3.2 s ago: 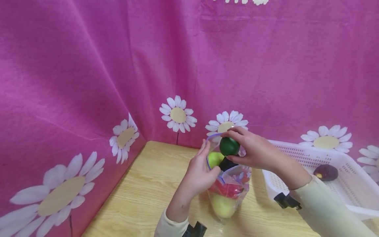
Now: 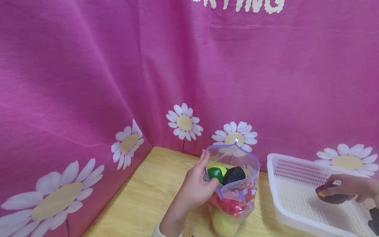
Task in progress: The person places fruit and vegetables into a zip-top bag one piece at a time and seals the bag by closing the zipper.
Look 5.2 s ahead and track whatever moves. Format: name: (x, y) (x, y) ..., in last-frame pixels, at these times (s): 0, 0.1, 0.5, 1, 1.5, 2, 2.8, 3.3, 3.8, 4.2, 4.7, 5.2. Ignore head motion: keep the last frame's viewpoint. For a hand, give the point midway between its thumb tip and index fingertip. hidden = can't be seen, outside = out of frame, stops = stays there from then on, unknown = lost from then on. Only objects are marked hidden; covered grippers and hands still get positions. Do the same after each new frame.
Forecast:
clear zip-top bag with purple zipper: (232, 189) (232, 189) (233, 192) (232, 196) (232, 194) (234, 193) (238, 202) (239, 220) (241, 219) (247, 199) (244, 202) (251, 210)
green lime: (215, 175) (215, 175) (215, 175) (215, 175) (215, 175) (215, 175) (235, 202) outside outside (264, 203) (260, 215) (270, 231)
dark purple vegetable: hidden (325, 184) (279, 146) (239, 162) (227, 171) (227, 171) (238, 171) (227, 197) (224, 203) (235, 186) (230, 195) hidden
left hand: (216, 162) (216, 162) (218, 163) (218, 163) (218, 162) (218, 158) (206, 151) (216, 157) (229, 172) (208, 163) (210, 169) (213, 188)

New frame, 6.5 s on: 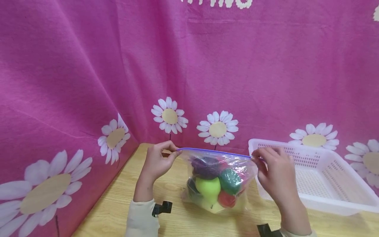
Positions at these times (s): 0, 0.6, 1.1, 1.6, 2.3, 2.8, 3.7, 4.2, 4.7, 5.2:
clear zip-top bag with purple zipper: (217, 180) (212, 176) (208, 166) (215, 171) stops
green lime: (230, 181) (222, 169) (218, 148) (224, 151) (224, 151) hidden hidden hidden hidden hidden
dark purple vegetable: (205, 167) (199, 157) (197, 149) (203, 152) (203, 152) hidden hidden hidden hidden hidden
left hand: (183, 152) (181, 154) (203, 162) (206, 161) (216, 166) (217, 164) (214, 156) unknown
right hand: (253, 157) (248, 165) (225, 167) (229, 169) (221, 171) (224, 171) (225, 160) stops

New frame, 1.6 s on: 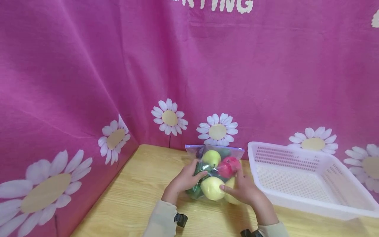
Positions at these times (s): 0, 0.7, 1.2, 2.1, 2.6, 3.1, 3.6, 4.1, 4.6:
left hand: (206, 163) (216, 168) (216, 166) (213, 158) unknown
right hand: (228, 171) (220, 174) (223, 174) (224, 163) stops

